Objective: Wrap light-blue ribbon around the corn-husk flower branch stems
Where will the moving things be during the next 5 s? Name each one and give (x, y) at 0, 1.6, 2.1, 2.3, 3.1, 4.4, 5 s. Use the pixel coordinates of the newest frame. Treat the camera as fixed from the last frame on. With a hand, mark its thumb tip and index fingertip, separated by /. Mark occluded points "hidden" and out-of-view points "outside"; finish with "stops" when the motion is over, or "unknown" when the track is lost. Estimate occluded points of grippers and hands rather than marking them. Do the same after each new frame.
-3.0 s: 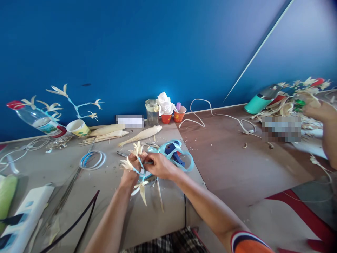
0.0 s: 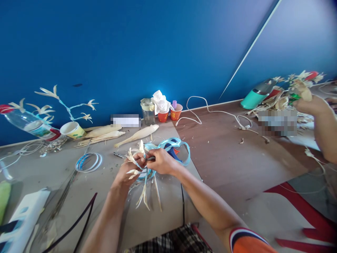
corn-husk flower branch: (143, 171) (136, 167) (136, 167) (137, 167) (147, 169) (148, 170) (151, 168)
light-blue ribbon: (169, 144) (167, 143) (166, 143) (166, 143) (160, 146) (150, 146) (150, 143)
left hand: (145, 159)/(145, 157) (141, 152)/(139, 153) (142, 153)/(138, 154) unknown
right hand: (149, 163)/(149, 163) (146, 158)/(146, 163) (144, 157)/(145, 163) (141, 159)/(144, 163) (142, 163)/(148, 163) (141, 168)/(148, 167) (144, 162)/(150, 161)

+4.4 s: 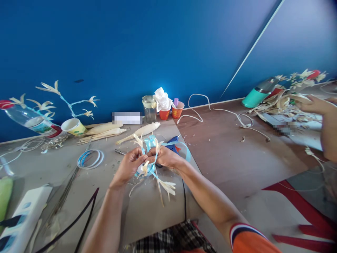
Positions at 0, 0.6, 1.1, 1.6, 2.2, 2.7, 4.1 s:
corn-husk flower branch: (151, 167) (153, 164) (151, 166) (151, 165) (150, 164) (149, 167) (119, 166)
left hand: (147, 155)/(144, 158) (143, 152)/(144, 149) (146, 152)/(147, 151) (144, 150)/(140, 154) (145, 149)/(142, 153) (143, 151)/(143, 155) (123, 146)/(119, 149)
right hand: (144, 164)/(150, 163) (147, 158)/(152, 158) (146, 163)/(152, 161) (148, 160)/(153, 159) (153, 157)/(152, 160) (152, 161)/(153, 164) (181, 127)/(177, 124)

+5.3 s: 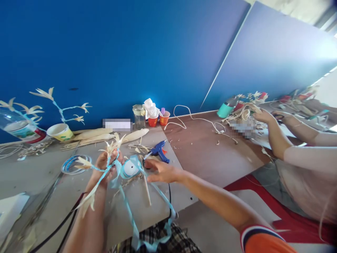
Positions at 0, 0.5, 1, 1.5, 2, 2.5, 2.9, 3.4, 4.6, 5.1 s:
corn-husk flower branch: (106, 171) (100, 173) (117, 167) (128, 167) (132, 168) stops
light-blue ribbon: (135, 228) (157, 220) (124, 209) (122, 208) (123, 207) (123, 206) (123, 205) (124, 202) stops
blue hot glue gun: (158, 150) (158, 150) (158, 150) (159, 149) (177, 137) (153, 145) (156, 145) (153, 151) (152, 149) (157, 143)
left hand: (119, 152)/(115, 158) (111, 153)/(110, 156) (121, 147)/(117, 149) (129, 150)/(127, 153) (131, 151)/(129, 154) (134, 154)/(132, 153) stops
right hand: (146, 178)/(143, 164) (172, 125)/(171, 131) (160, 154)/(159, 155) (162, 157)/(162, 148) (174, 144)/(171, 143) (154, 155)/(156, 156) (155, 154)/(155, 154) (154, 161)/(154, 161) (156, 159)/(154, 158) (158, 157)/(156, 152)

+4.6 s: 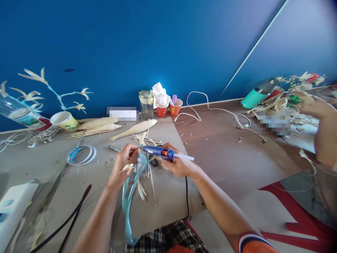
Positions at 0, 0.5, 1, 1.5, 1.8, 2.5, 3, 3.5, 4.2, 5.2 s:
corn-husk flower branch: (137, 164) (137, 164) (136, 163) (136, 163) (134, 164) (142, 167) (150, 163) (145, 164) stops
blue hot glue gun: (160, 152) (166, 145) (168, 141) (167, 143) (170, 144) stops
left hand: (139, 150)/(138, 151) (140, 150)/(137, 151) (137, 149)/(138, 147) (138, 150)/(139, 146) (140, 150)/(141, 148) (146, 152)/(148, 151) (146, 156)/(150, 153) (144, 151)/(142, 151) (145, 150)/(137, 145) (138, 149)/(139, 154)
right hand: (163, 159)/(161, 157) (167, 157)/(164, 150) (171, 148)/(170, 148) (168, 150)/(169, 143) (161, 148)/(157, 146) (146, 146)/(152, 150) (148, 147)/(154, 149) (148, 148)/(147, 148) (148, 150)/(149, 149) (148, 148)/(151, 152)

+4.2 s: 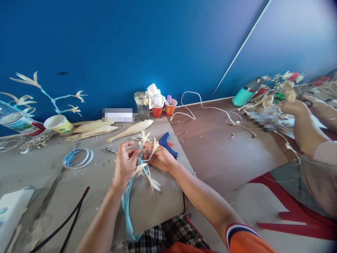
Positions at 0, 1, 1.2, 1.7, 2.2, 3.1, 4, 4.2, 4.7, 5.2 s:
corn-husk flower branch: (144, 161) (143, 162) (144, 162) (143, 163) (144, 162) (149, 161) (147, 161) (149, 160) stops
left hand: (142, 149)/(135, 145) (135, 149)/(137, 153) (138, 149)/(138, 149) (138, 149)/(136, 152) (127, 144)/(136, 151) (143, 149)/(141, 148) (144, 149)/(143, 150) (140, 148)/(142, 146) (145, 152)/(144, 151) (147, 153)/(144, 152)
right hand: (145, 150)/(146, 148) (146, 147)/(149, 151) (145, 149)/(148, 149) (147, 146)/(153, 152) (142, 155)/(144, 151) (144, 150)/(149, 151) (143, 157)/(148, 157) (144, 154)/(148, 155) (145, 151)/(149, 151) (146, 150)/(150, 149)

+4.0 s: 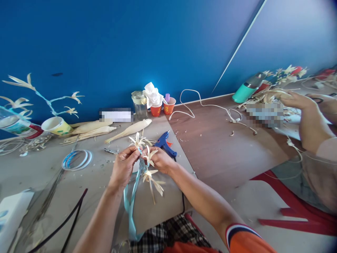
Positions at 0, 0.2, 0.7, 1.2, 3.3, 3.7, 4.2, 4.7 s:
corn-husk flower branch: (145, 162) (147, 160) (148, 160) (148, 160) (137, 163) (138, 160) (142, 161) (141, 161)
light-blue ribbon: (129, 205) (129, 205) (129, 205) (128, 205) (134, 208) (135, 206) stops
right hand: (140, 158)/(146, 158) (141, 155)/(146, 156) (143, 152)/(147, 152) (143, 151)/(148, 150) (142, 155)/(143, 161) (142, 154)/(143, 160) (146, 155)/(142, 158) (141, 155)/(141, 154)

